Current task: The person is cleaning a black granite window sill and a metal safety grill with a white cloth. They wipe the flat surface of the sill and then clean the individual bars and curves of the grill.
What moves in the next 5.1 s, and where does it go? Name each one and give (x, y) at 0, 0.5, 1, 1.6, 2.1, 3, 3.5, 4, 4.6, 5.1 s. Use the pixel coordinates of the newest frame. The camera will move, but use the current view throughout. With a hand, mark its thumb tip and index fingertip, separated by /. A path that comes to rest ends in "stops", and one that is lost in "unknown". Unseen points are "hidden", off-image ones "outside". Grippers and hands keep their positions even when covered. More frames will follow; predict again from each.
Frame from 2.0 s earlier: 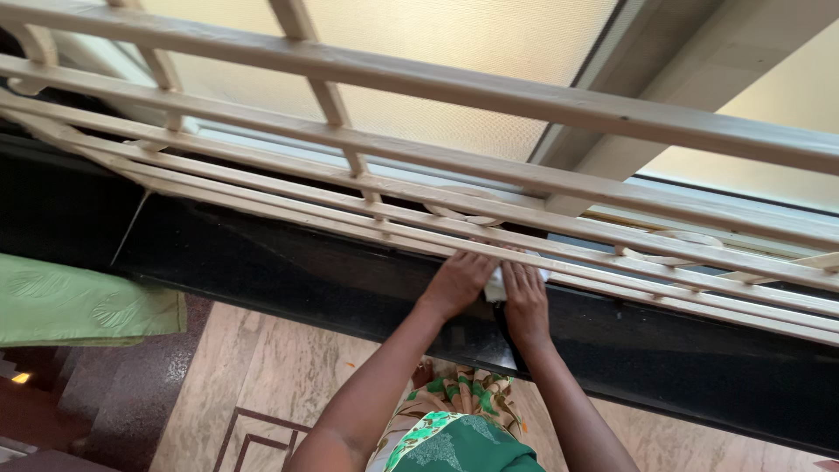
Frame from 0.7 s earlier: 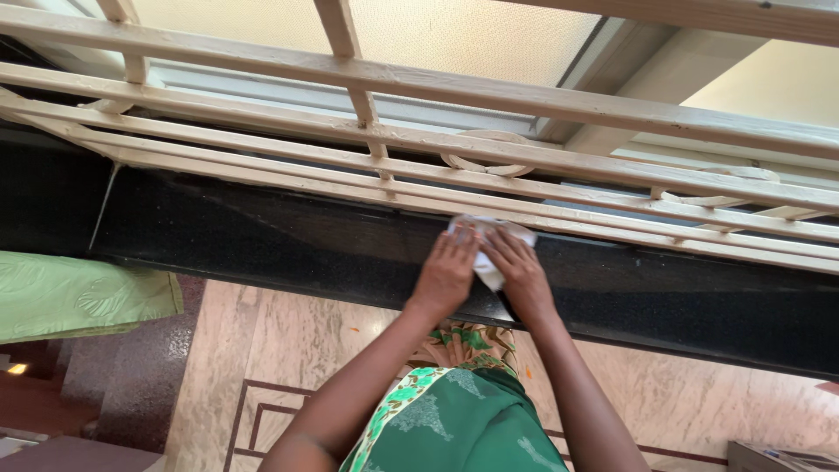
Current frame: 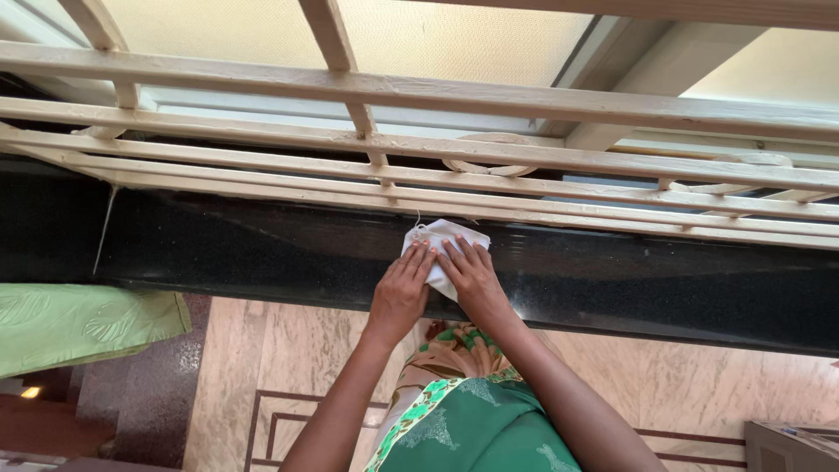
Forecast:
white cleaning cloth: (444, 254) (496, 288) (539, 248) (566, 251) (510, 291) (584, 264) (607, 273) (605, 255) (628, 238) (634, 252)
left hand: (423, 282)/(432, 249) (482, 327)/(487, 290) (520, 265)/(533, 233) (551, 273)/(564, 242) (493, 323)/(508, 292) (569, 287)/(583, 254) (590, 301)/(606, 269) (583, 269)/(602, 242) (605, 247)/(629, 218) (606, 266)/(636, 243)
right hand: (462, 277)/(439, 252) (513, 317)/(502, 306) (564, 259)/(542, 233) (595, 268)/(571, 241) (526, 318)/(514, 293) (606, 275)/(586, 253) (619, 300)/(611, 270) (622, 266)/(613, 241) (643, 244)/(638, 217) (652, 268)/(643, 242)

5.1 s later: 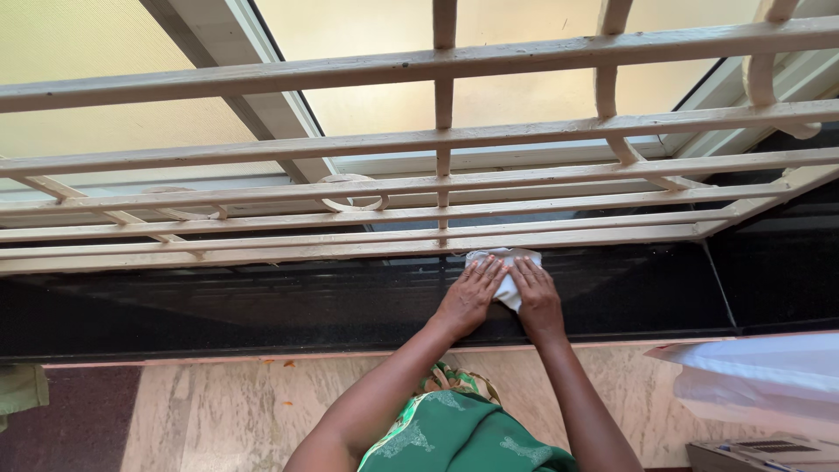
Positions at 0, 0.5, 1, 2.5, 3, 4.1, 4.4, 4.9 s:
white cleaning cloth: (506, 274) (479, 276) (488, 244) (554, 239) (624, 234) (694, 243) (677, 239) (651, 237)
left hand: (485, 290)/(506, 265) (461, 295)/(477, 266) (469, 271)/(489, 241) (527, 265)/(552, 228) (591, 259)/(619, 220) (664, 261)/(700, 237) (651, 257)/(683, 228) (625, 249)/(657, 226)
right hand: (524, 286)/(512, 264) (495, 285)/(485, 265) (510, 259)/(498, 236) (582, 263)/(567, 235) (644, 259)/(633, 227) (710, 264)/(707, 234) (695, 258)/(698, 231) (663, 257)/(667, 227)

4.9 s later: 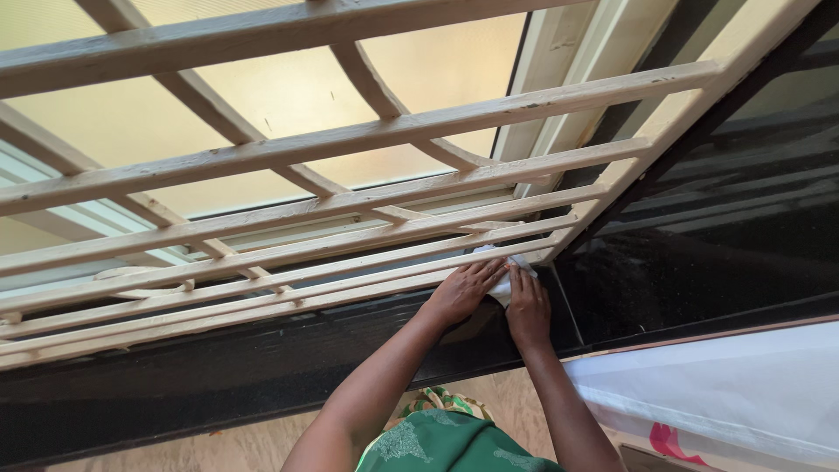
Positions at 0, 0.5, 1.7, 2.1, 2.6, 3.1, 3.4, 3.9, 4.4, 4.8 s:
white cleaning cloth: (503, 274) (515, 287) (513, 329) (455, 343) (437, 305) (421, 312) (383, 321) (397, 350) (366, 373) (366, 376)
left hand: (482, 289)/(505, 263) (499, 311)/(513, 282) (486, 352)/(515, 331) (433, 369)/(459, 346) (421, 326)/(437, 304) (391, 326)/(418, 307) (358, 345)/(381, 318) (371, 376)/(398, 346) (340, 398)/(373, 371) (343, 405)/(376, 374)
right hand: (517, 291)/(515, 264) (531, 291)/(528, 274) (520, 357)/(524, 329) (465, 370)/(467, 346) (451, 327)/(447, 304) (424, 328)/(422, 305) (394, 340)/(386, 315) (409, 373)/(403, 345) (386, 404)/(379, 372) (382, 413)/(379, 376)

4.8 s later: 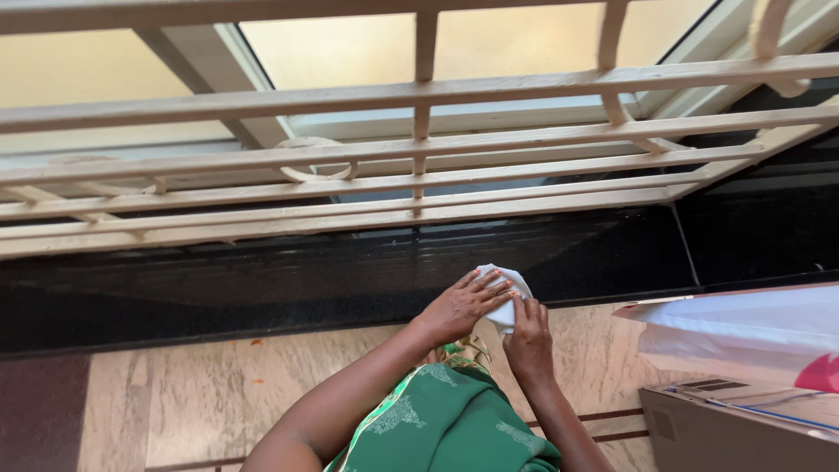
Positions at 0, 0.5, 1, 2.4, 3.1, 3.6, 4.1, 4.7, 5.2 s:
white cleaning cloth: (502, 292) (445, 304) (464, 283) (399, 287) (438, 302) (378, 295) (332, 295) (377, 271) (360, 259)
left hand: (476, 315)/(513, 291) (438, 337)/(457, 297) (448, 306)/(469, 276) (381, 313)/(395, 280) (438, 339)/(429, 298) (381, 325)/(369, 294) (327, 320)/(321, 291) (384, 305)/(371, 267) (354, 282)/(353, 252)
right hand: (515, 327)/(518, 293) (467, 336)/(460, 299) (486, 301)/(478, 278) (422, 298)/(406, 276) (468, 316)/(436, 313) (408, 312)/(379, 309) (366, 315)/(332, 307) (406, 295)/(381, 278) (369, 279)/(368, 250)

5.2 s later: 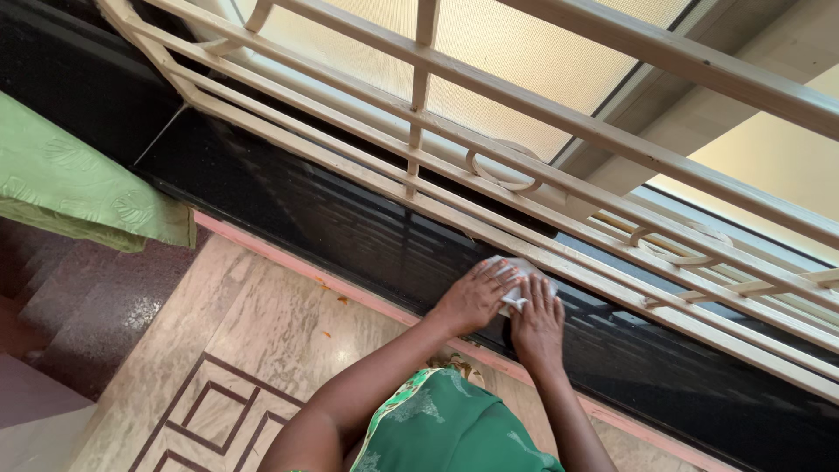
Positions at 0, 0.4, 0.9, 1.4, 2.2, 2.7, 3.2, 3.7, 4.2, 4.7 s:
white cleaning cloth: (518, 283) (486, 263) (438, 247) (465, 288) (432, 285) (422, 261) (414, 266) (431, 256) (431, 257) (407, 262)
left hand: (506, 302)/(520, 275) (476, 277)/(493, 252) (428, 264)/(439, 237) (450, 309)/(461, 279) (419, 316)/(422, 283) (411, 284)/(416, 255) (400, 292)/(406, 262) (430, 284)/(427, 247) (428, 290)/(425, 249) (407, 296)/(400, 254)
right hand: (514, 305)/(526, 279) (484, 286)/(499, 257) (440, 271)/(446, 239) (468, 313)/(472, 280) (433, 328)/(431, 312) (422, 294)/(420, 262) (420, 302)/(412, 272) (424, 294)/(431, 254) (422, 298)/(430, 257) (401, 305)/(407, 262)

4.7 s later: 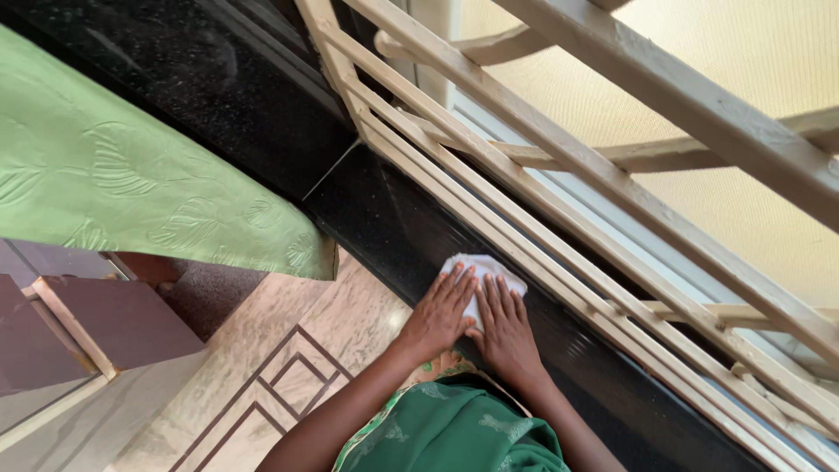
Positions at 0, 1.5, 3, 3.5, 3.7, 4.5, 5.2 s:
white cleaning cloth: (480, 285) (444, 250) (419, 206) (414, 206) (395, 219) (409, 258) (472, 308)
left hand: (474, 320)/(474, 275) (437, 284)/(441, 239) (421, 231)/(420, 190) (410, 230)/(406, 192) (389, 249)/(384, 208) (397, 290)/(399, 247) (442, 324)/(469, 296)
right hand: (467, 327)/(480, 285) (427, 290)/(446, 247) (420, 238)/(429, 199) (411, 238)/(415, 199) (391, 255)/(395, 215) (392, 293)/(406, 255) (455, 341)/(471, 308)

